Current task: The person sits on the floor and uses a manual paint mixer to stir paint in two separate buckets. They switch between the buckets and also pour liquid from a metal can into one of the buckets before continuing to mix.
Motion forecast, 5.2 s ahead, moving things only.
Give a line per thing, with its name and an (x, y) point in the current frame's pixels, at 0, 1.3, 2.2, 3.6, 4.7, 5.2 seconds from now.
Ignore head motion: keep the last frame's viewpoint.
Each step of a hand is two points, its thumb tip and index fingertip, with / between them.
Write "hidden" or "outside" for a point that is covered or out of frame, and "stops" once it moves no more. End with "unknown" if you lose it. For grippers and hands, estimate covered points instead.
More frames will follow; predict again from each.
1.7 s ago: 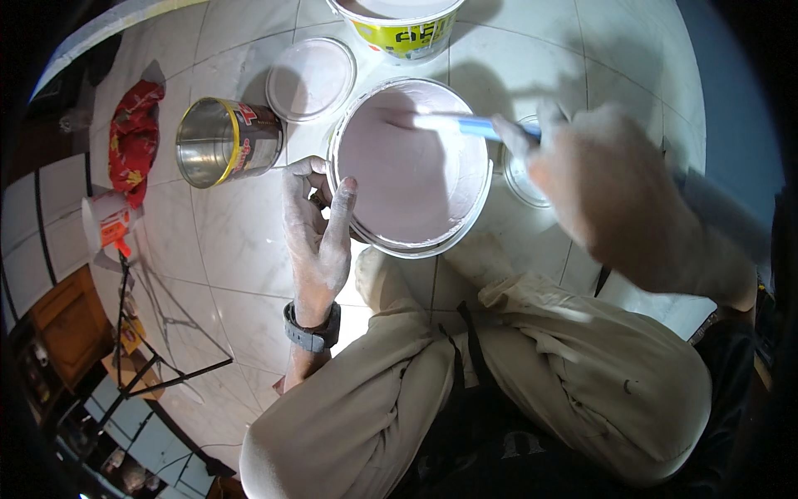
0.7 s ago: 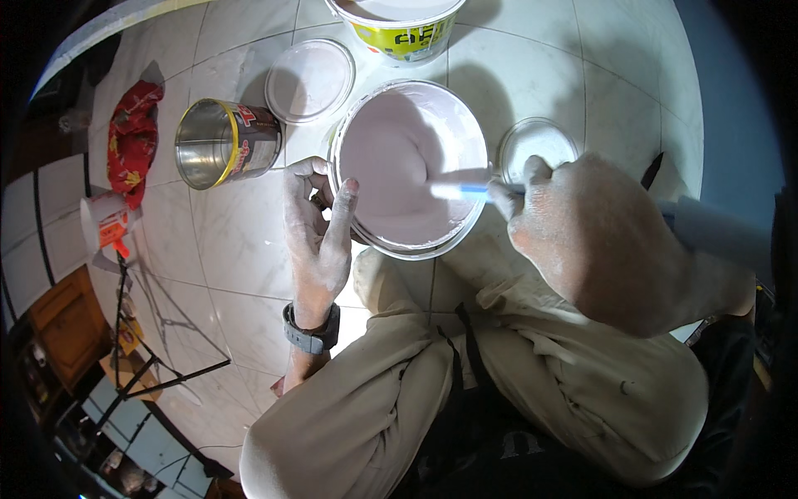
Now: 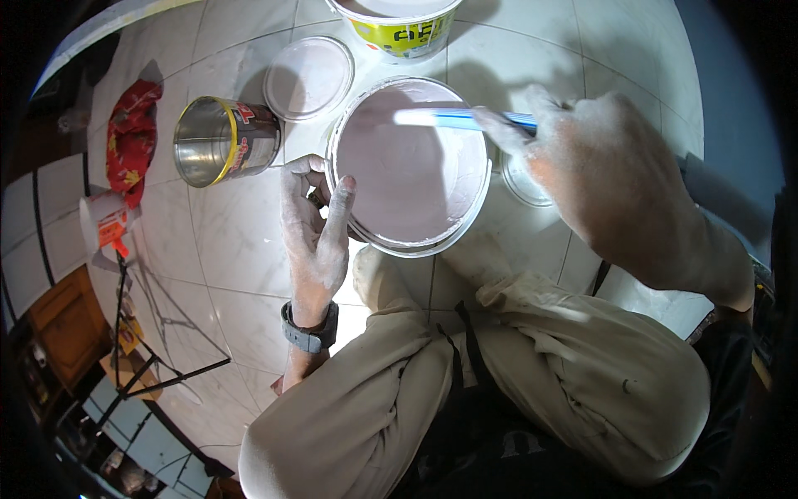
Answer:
blue plastic mixing rod: (517, 122) (518, 118) (529, 132) (569, 134) (535, 159) (527, 166)
bucket of pale pink paint: (409, 166) (409, 165) (403, 164) (375, 168) (400, 169) (405, 165)
left hand: (347, 183)/(332, 166) (347, 183)/(332, 165) (341, 179)/(325, 164) (305, 170)/(309, 158) (343, 181)/(331, 163) (352, 179)/(336, 160)
right hand: (525, 168)/(515, 144) (543, 157)/(508, 128) (551, 167)/(544, 153) (728, 205)/(691, 145) (590, 166)/(557, 133) (554, 172)/(520, 138)

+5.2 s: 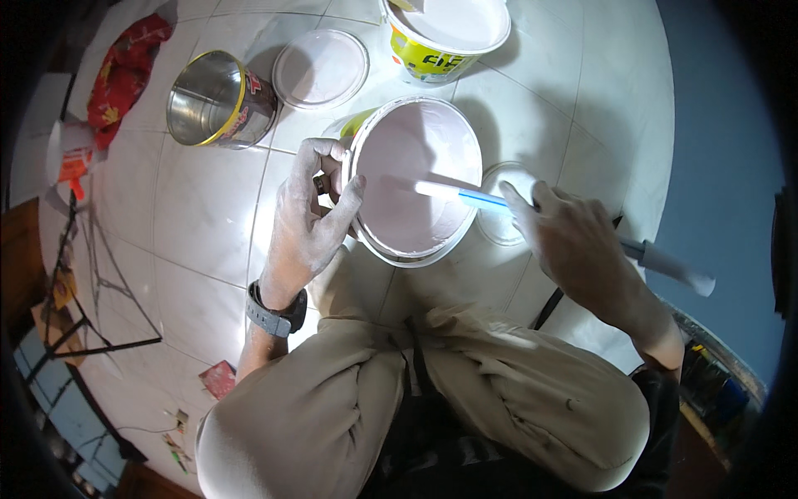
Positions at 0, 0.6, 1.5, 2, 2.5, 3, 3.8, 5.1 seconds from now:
blue plastic mixing rod: (517, 208) (534, 195) (537, 170) (532, 194) (559, 180) (564, 198) (577, 200) (620, 214)
long yellowish wooden stirring stick: (405, 5) (405, 5) (405, 5) (405, 5) (405, 5) outside hidden hidden
bucket of pale pink paint: (413, 181) (411, 178) (410, 177) (400, 173) (407, 163) stops
left hand: (356, 181)/(346, 158) (350, 184)/(336, 160) (344, 181)/(333, 160) (332, 168)/(323, 153) (335, 151)/(314, 138) outside unknown
right hand: (540, 218)/(518, 183) (553, 257)/(567, 247) (542, 127)/(528, 189) (507, 146)/(503, 202) (588, 126)/(572, 187) (553, 147)/(538, 201) (560, 146)/(543, 198) (677, 175)/(628, 222)

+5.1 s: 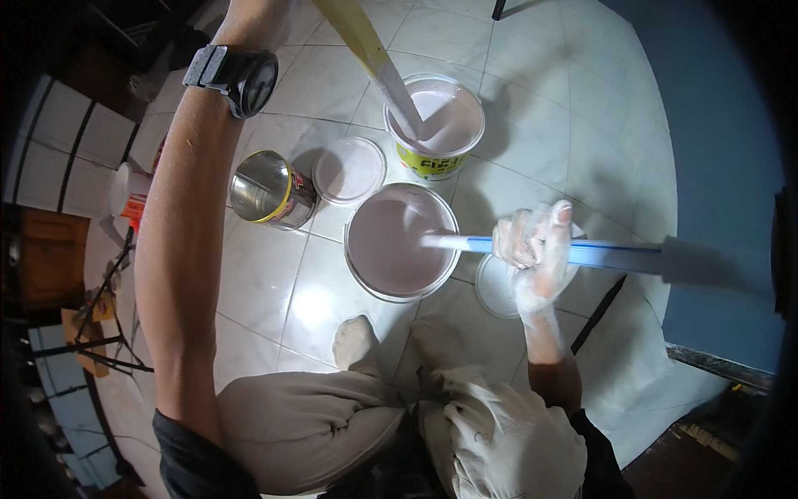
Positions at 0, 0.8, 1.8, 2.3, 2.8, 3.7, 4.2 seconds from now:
blue plastic mixing rod: (524, 247) (525, 247) (562, 212) (571, 211) (568, 214) (576, 206) (582, 214)
long yellowish wooden stirring stick: (349, 22) (368, 35) (374, 39) (367, 24) (370, 32) (272, 9) (234, 28)
right hand: (562, 203)/(540, 254) (558, 194)/(547, 250) (632, 159)/(614, 213) (645, 161)/(624, 214) (650, 166)/(629, 220) (639, 165)/(617, 215) (646, 178)/(625, 223)

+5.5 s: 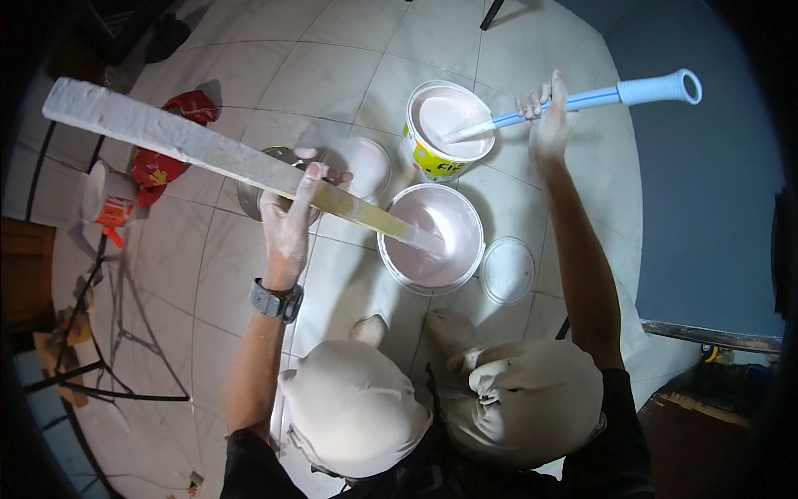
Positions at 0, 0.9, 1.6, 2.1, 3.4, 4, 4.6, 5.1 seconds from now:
blue plastic mixing rod: (542, 109) (519, 44) (540, 52) (489, 80) (487, 47) (485, 39) (507, 38) (485, 63)
long yellowish wooden stirring stick: (274, 176) (332, 218) stops
round white plastic lid: (507, 271) (507, 271) (507, 271) (507, 271) (536, 214) (520, 155) stops
left hand: (314, 168)/(316, 154) (106, 275)/(128, 247) (595, 326)/(599, 266) (600, 336)/(608, 298) (482, 335)/(496, 283) (479, 274)/(475, 248) (542, 294)/(511, 275) (523, 310)/(498, 297)
right hand: (557, 73)/(549, 103) (458, 52)/(467, 85) (466, 51)/(474, 76) (457, 51)/(458, 65) (561, 222)/(555, 222) (455, 42)/(455, 57) (457, 34)/(482, 60) (473, 29)/(496, 57)

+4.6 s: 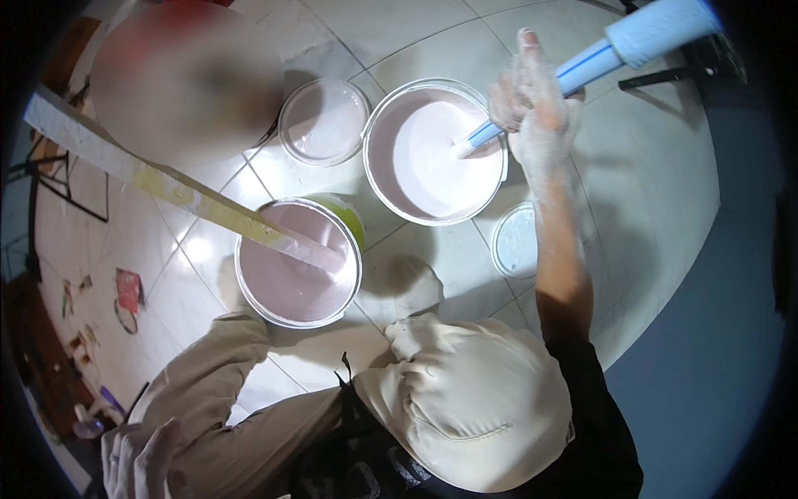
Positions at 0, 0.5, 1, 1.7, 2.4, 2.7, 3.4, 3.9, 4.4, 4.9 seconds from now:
blue plastic mixing rod: (536, 97) (498, 116) (378, 113) (367, 144) (428, 165) (291, 244) (286, 241) (343, 229) (395, 229) (383, 245)
left hand: (173, 466)/(172, 431) (189, 448)/(187, 419) (207, 405)/(222, 362) (203, 411)/(207, 374) (227, 438)/(230, 393) (230, 448)/(224, 405) (223, 443)/(223, 401) (229, 446)/(225, 406) (229, 446)/(224, 405) (226, 441)/(227, 402)
right hand: (525, 35)/(536, 105) (557, 45)/(559, 120) (527, 44)/(529, 131) (466, 59)/(494, 125) (492, 72)/(512, 140) (548, 66)/(550, 123) (512, 65)/(529, 129) (556, 83)/(556, 143) (584, 101)/(568, 157) (581, 114)/(566, 161)

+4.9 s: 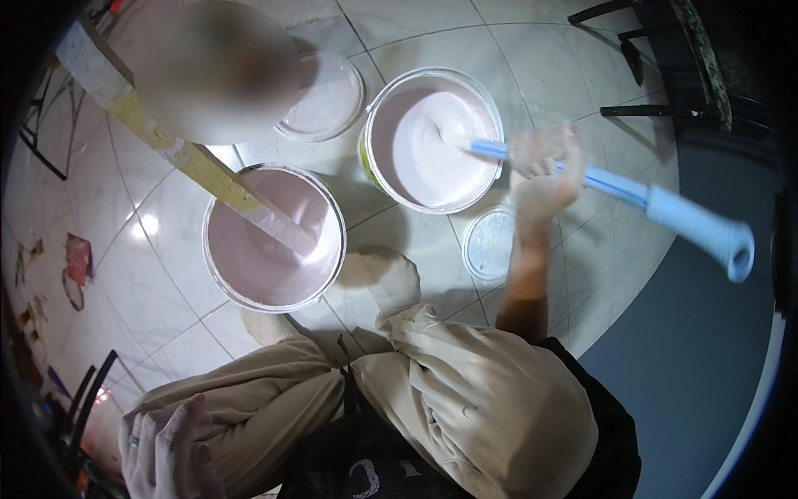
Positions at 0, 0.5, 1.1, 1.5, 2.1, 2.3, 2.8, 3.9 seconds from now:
blue plastic mixing rod: (555, 166) (548, 164) (551, 159) (629, 174) (655, 194) (596, 179) (545, 136) (541, 121)
left hand: (195, 443)/(196, 394) (195, 443)/(202, 395) (191, 445)/(197, 400) (198, 458)/(204, 411) (195, 458)/(201, 411) (195, 457)/(199, 410) (189, 449)/(190, 401) (197, 455)/(192, 404)
right hand: (589, 127)/(568, 166) (573, 117)/(557, 167) (605, 129)/(592, 161) (744, 195)/(724, 238) unknown

